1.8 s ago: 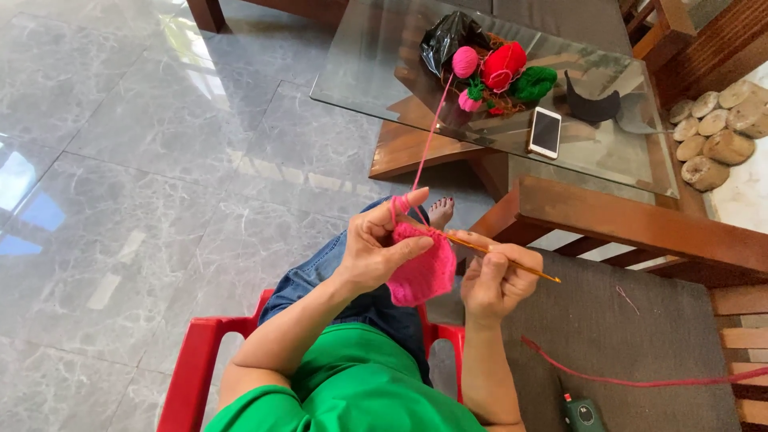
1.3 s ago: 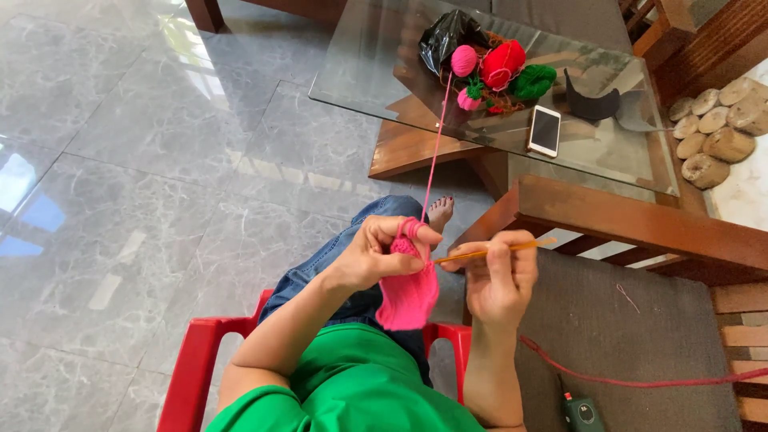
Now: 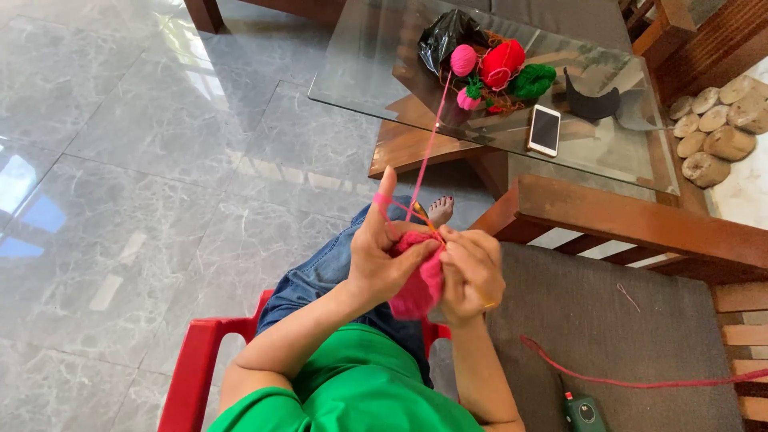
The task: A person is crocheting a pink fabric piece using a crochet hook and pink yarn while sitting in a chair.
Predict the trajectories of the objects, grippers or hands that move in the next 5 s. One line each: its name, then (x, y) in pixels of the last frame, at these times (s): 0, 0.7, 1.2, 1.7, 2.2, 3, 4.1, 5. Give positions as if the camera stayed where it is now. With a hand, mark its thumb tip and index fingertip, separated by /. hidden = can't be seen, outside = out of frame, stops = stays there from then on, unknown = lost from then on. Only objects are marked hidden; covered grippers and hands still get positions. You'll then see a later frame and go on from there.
orange crochet hook: (454, 254) (489, 248) (494, 265) (503, 260) (495, 248) (495, 249) (448, 221) (449, 230)
pink crocheted fabric piece: (418, 278) (405, 277) (383, 288) (390, 293) (389, 289) (390, 289) (397, 260) (408, 265)
left hand: (437, 245)/(389, 172) (426, 243)/(387, 155) (416, 264)/(431, 195) (424, 272)/(445, 209) (422, 269)/(437, 210) (423, 269)/(437, 215) (421, 242)/(423, 206) (426, 247)/(395, 181)
right hand: (443, 252)/(441, 248) (491, 248)/(484, 244) (498, 267)/(493, 264) (508, 260)/(501, 256) (500, 245)/(494, 244) (500, 245)/(492, 246) (454, 211)/(451, 216) (443, 222)/(438, 227)

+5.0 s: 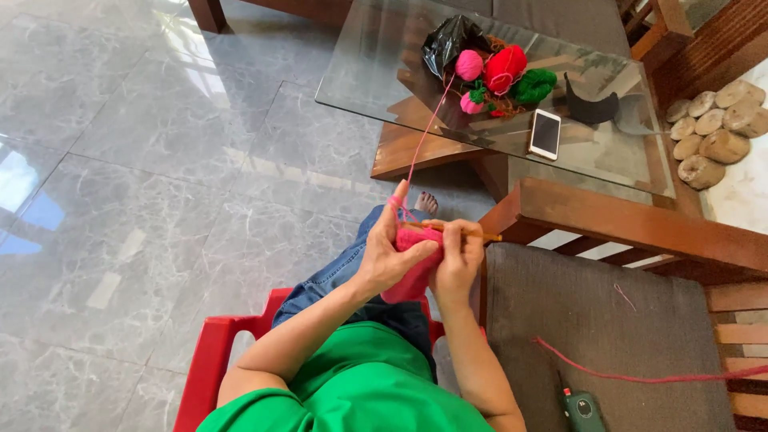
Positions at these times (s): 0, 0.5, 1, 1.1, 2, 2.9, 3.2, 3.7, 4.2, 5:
orange crochet hook: (454, 230) (429, 261) (447, 230) (448, 231) (461, 247) (457, 265) (454, 270) (476, 239) (468, 238) (447, 271)
pink crocheted fabric piece: (414, 264) (401, 271) (395, 262) (397, 259) (394, 274) (402, 276) (397, 275) (407, 282) (411, 270) (400, 273)
left hand: (432, 247)/(402, 183) (417, 245)/(392, 194) (407, 256)/(401, 197) (408, 258)/(404, 201) (405, 259)/(409, 213) (416, 251)/(412, 200) (411, 246)/(414, 203) (419, 251)/(430, 217) (419, 247)/(421, 212) (412, 243)/(412, 206)
right hand: (448, 223)/(443, 228) (417, 252)/(421, 248) (448, 225)/(443, 225) (450, 226)/(444, 229) (448, 244)/(445, 245) (441, 257)/(426, 237) (440, 259)/(425, 237) (480, 234)/(473, 236) (474, 232)/(469, 236) (429, 258)/(420, 238)

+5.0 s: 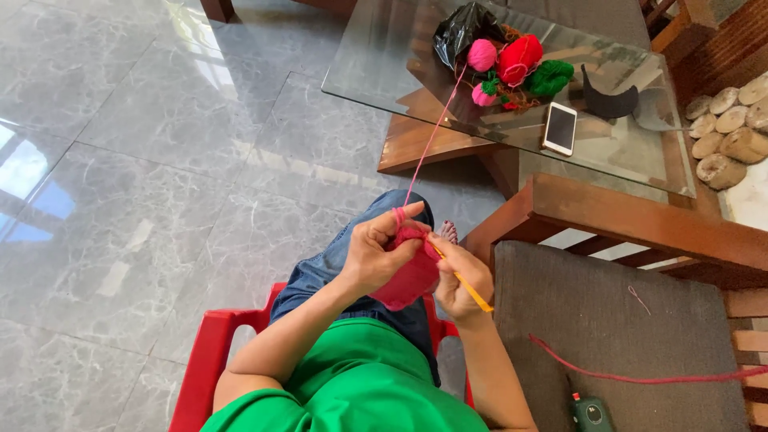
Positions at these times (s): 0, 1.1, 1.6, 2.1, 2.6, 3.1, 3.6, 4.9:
orange crochet hook: (457, 274) (451, 241) (457, 245) (460, 262) (462, 271) (448, 268) (461, 275) (485, 267)
pink crocheted fabric piece: (408, 274) (418, 244) (420, 253) (414, 266) (413, 271) (416, 275) (415, 271) (403, 277)
left hand: (421, 243)/(422, 205) (429, 248)/(384, 183) (434, 256)/(391, 184) (426, 248)/(379, 177) (424, 247)/(381, 178) (424, 244)/(385, 188) (426, 246)/(380, 178) (419, 253)/(420, 188)
right hand: (439, 260)/(430, 238) (439, 239)/(440, 232) (447, 246)/(445, 239) (444, 258)/(443, 248) (446, 265)/(443, 256) (430, 264)/(430, 256) (448, 268)/(446, 257) (483, 261)/(463, 270)

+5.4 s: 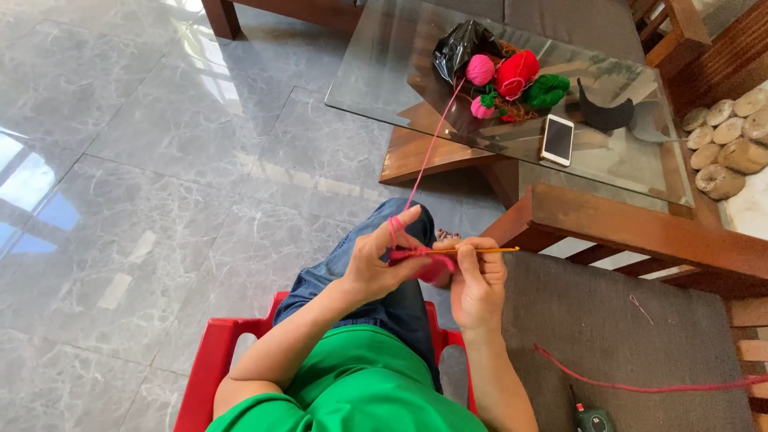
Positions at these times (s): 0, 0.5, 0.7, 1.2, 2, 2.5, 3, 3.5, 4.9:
orange crochet hook: (462, 251) (484, 245) (482, 250) (466, 266) (493, 270) (481, 249) (469, 247) (476, 287) (465, 263)
pink crocheted fabric piece: (426, 265) (443, 277) (436, 274) (420, 280) (411, 289) (421, 290) (433, 270) (444, 320) (430, 293)
left hand: (428, 257)/(416, 206) (442, 262)/(422, 198) (448, 255)/(421, 190) (445, 262)/(420, 189) (429, 267)/(443, 227) (433, 268)/(438, 242) (434, 273)/(434, 234) (415, 235)/(402, 241) (444, 255)/(431, 203)
right hand: (465, 245)/(460, 250) (489, 239)/(485, 244) (489, 245)/(483, 250) (447, 254)/(446, 255) (489, 264)/(487, 267) (482, 247)/(480, 248) (468, 243)/(464, 245) (476, 279)/(473, 284) (448, 258)/(451, 253)

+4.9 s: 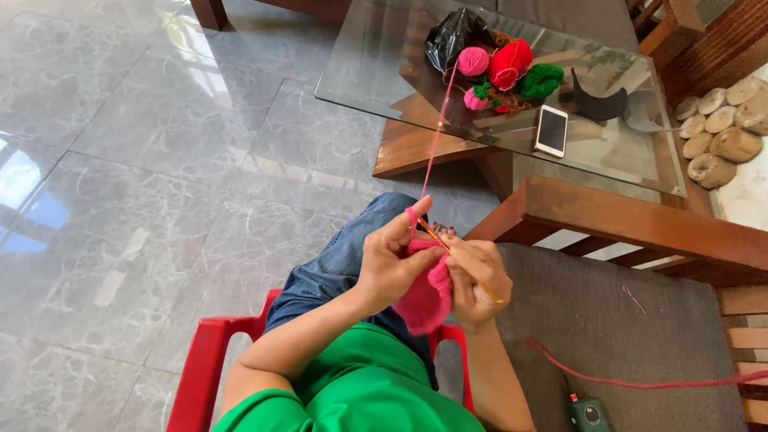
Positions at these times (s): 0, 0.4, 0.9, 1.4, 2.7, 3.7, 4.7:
orange crochet hook: (460, 260) (467, 256) (494, 271) (492, 279) (468, 249) (447, 261) (492, 257)
pink crocheted fabric piece: (425, 290) (425, 278) (420, 276) (388, 295) (431, 273) (424, 256) (414, 284)
left hand: (439, 252)/(425, 199) (435, 259)/(428, 200) (436, 254)/(434, 208) (418, 277)/(432, 251) (437, 250)/(410, 186) (441, 248)/(396, 178) (432, 285)/(431, 192)
right hand: (442, 256)/(446, 250) (462, 256)/(461, 252) (488, 267)/(484, 261) (490, 278)/(486, 274) (471, 244)/(468, 247) (440, 258)/(437, 257) (500, 254)/(491, 256)

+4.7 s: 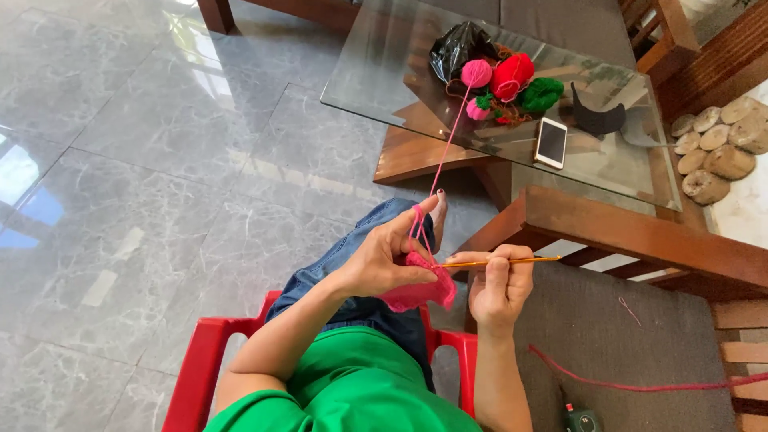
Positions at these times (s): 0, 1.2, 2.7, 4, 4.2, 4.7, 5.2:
orange crochet hook: (496, 262) (458, 289) (493, 260) (475, 281) (464, 274) (504, 277) (502, 270)
pink crocheted fabric piece: (419, 286) (418, 274) (444, 289) (438, 292) (431, 276) (424, 290) (411, 294)
left hand: (437, 287)/(439, 196) (439, 251)/(425, 198) (439, 278)/(437, 188) (456, 265)/(410, 186) (448, 269)/(405, 181) (438, 275)/(412, 183) (431, 276)/(435, 198)
right hand: (504, 260)/(495, 261) (442, 276)/(444, 267) (491, 255)/(485, 259) (472, 271)/(470, 274) (457, 277)/(450, 280) (507, 275)/(502, 278) (504, 265)/(501, 268)

